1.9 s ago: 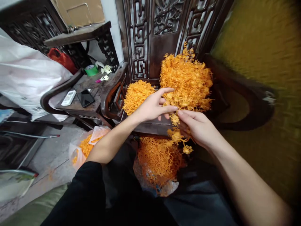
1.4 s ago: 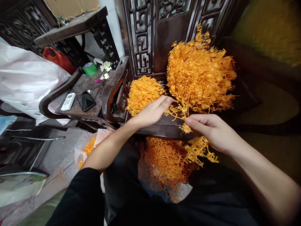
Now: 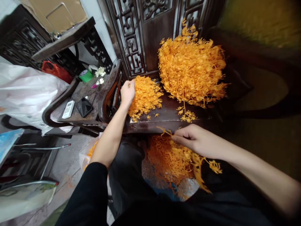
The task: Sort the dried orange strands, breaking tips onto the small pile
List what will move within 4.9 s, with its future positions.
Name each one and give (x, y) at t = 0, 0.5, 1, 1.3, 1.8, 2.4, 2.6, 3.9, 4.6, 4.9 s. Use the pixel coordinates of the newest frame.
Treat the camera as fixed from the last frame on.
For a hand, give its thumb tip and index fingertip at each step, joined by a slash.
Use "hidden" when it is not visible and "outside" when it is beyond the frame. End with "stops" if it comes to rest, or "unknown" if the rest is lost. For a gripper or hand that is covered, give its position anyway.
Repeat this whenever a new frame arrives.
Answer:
dried orange branching sprig: (195, 154) (186, 128) (192, 128) (196, 129) (205, 122) (190, 128) (189, 130) (199, 122) (197, 131) (190, 132)
left hand: (138, 81)/(137, 88) (150, 84)/(150, 86) (180, 105)/(177, 105) (186, 106)/(182, 110) (142, 92)/(142, 96) (192, 116)/(186, 102) (199, 123)/(186, 100) (181, 97)/(183, 94) (158, 98)/(161, 97) (192, 119)/(181, 118)
right hand: (168, 137)/(190, 142) (187, 107)/(188, 118) (187, 106)/(190, 119) (191, 106)/(191, 116) (209, 94)/(203, 100) (189, 102)/(185, 106) (188, 103)/(184, 103) (203, 92)/(200, 100) (189, 123)/(188, 121) (179, 120)/(184, 128)

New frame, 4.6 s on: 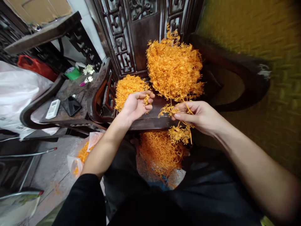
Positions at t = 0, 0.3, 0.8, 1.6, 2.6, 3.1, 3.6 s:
dried orange branching sprig: (180, 122) (174, 124) (179, 129) (180, 115) (188, 116) (179, 109) (191, 112)
left hand: (146, 95)/(149, 94) (175, 113)/(167, 113) unknown
right hand: (172, 116)/(173, 115) (164, 114)/(169, 121) (172, 117)/(180, 124) (177, 101)/(184, 107) (188, 94)/(193, 99) (180, 96)/(186, 97) (200, 87)/(211, 92)

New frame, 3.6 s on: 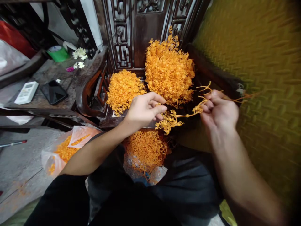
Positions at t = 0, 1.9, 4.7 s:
dried orange branching sprig: (184, 116) (155, 124) (168, 110)
left hand: (169, 111)/(166, 109) (166, 123)/(165, 118) unknown

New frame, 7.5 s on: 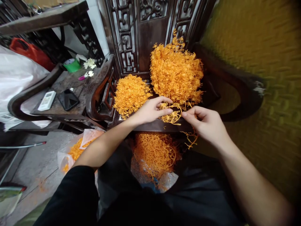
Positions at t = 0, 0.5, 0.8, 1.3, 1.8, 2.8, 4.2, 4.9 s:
dried orange branching sprig: (178, 118) (187, 120) (187, 116) (184, 117) (182, 118) (226, 110) hidden hidden
left hand: (175, 112)/(175, 104) (147, 86)/(151, 82) (173, 97)/(172, 106) (169, 94)/(185, 103) (170, 101)/(172, 107) (147, 94)/(143, 96) (130, 89)/(129, 77) (180, 102)/(185, 84)
right hand: (179, 113)/(187, 121) (194, 113)/(203, 121) (195, 109)/(201, 117) (185, 109)/(191, 117) (184, 108)/(190, 116) (228, 101)/(234, 110) (173, 109)/(173, 108) (205, 97)/(200, 97)

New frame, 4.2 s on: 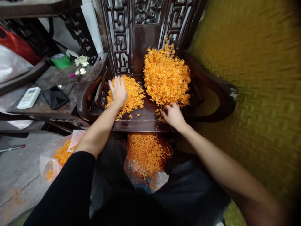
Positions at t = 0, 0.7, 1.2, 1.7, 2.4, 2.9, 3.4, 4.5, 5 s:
long dried orange branching sprig: hidden hidden hidden hidden (184, 54) (213, 19) outside (164, 114) (173, 130)
left hand: (124, 90)/(123, 77) (171, 104)/(176, 88) (168, 104)/(175, 90) (169, 101)/(173, 88) (170, 102)/(171, 85) (167, 103)/(167, 87) (155, 83)/(155, 84) (166, 114)/(162, 86) (160, 97)/(152, 99)
right hand: (165, 111)/(164, 110) (192, 100)/(189, 100) (204, 99)/(207, 97) (160, 77)/(163, 64) (194, 48)/(195, 47) unknown

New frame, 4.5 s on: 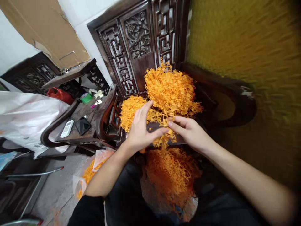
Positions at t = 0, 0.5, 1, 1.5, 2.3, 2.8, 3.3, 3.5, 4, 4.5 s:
long dried orange branching sprig: (166, 129) (177, 144) (183, 151) (178, 149) (179, 142) (184, 160) (184, 156) (173, 136) (169, 134) (172, 128)
left hand: (166, 129)/(156, 105) (157, 115)/(153, 116) (144, 115)/(142, 111) (133, 107)/(133, 106) (151, 118)/(153, 119) (141, 104)/(140, 107) (136, 100)/(136, 106) (150, 112)/(151, 109) (169, 123)/(163, 133) (158, 118)/(161, 115)
right hand: (166, 122)/(168, 128) (165, 123)/(166, 131) (171, 120)/(173, 127) (166, 120)/(169, 127) (170, 118)/(174, 127) (161, 134)/(169, 142) (164, 130)/(168, 137) (172, 118)/(170, 122) (163, 120)/(166, 124) (171, 121)/(172, 117)

